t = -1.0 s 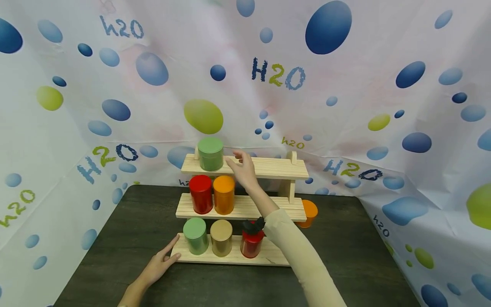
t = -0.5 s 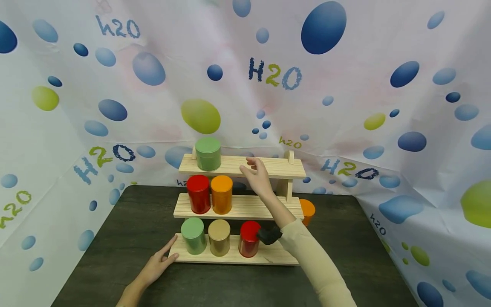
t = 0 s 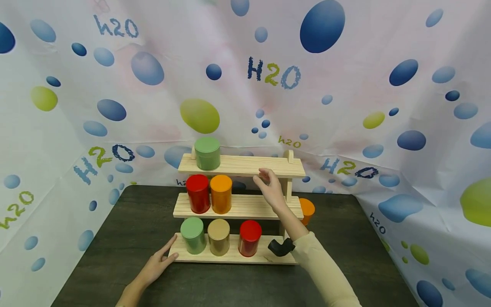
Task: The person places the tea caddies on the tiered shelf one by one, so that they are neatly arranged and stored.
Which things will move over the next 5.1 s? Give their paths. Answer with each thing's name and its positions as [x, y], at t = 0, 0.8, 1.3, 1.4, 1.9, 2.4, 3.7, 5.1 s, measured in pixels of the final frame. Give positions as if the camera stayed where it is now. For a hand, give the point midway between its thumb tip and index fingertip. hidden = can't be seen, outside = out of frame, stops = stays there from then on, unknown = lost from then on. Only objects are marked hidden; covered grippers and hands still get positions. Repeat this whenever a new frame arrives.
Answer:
orange tea caddy: [306, 210] [306, 210] [306, 210] [306, 210] [306, 210] [305, 212] [309, 222] [320, 198]
right hand: [256, 174] [276, 188] [297, 192] [303, 193] [314, 204] [310, 209] [313, 220] [325, 195]

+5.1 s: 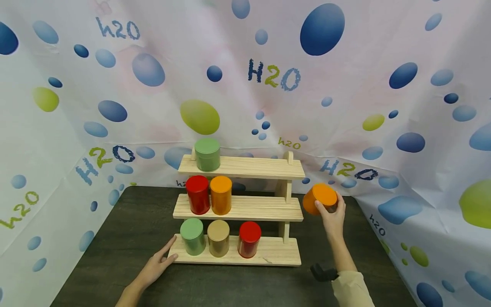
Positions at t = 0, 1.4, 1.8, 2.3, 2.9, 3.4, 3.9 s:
orange tea caddy: [320, 199] [282, 171] [270, 167] [261, 161] [246, 158] [239, 158] [235, 156]
right hand: [325, 196] [287, 167] [275, 161] [267, 158] [253, 157] [244, 158] [242, 157]

